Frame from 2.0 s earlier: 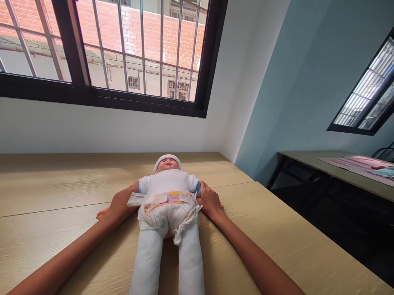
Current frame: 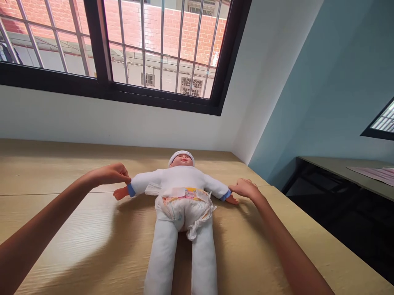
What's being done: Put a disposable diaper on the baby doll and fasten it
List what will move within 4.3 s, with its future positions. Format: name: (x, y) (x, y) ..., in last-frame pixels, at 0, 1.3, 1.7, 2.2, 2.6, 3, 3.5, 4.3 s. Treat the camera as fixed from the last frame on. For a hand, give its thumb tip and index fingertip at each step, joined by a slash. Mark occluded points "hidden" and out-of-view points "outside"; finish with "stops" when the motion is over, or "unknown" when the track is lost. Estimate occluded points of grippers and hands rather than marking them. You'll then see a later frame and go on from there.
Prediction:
right hand: (230, 190)/(237, 195) (226, 195)/(220, 193) (227, 192)/(223, 193) (225, 190)/(224, 187) (225, 187)/(225, 182) (226, 185)/(225, 180) (228, 192)/(225, 184) (224, 194)/(219, 186)

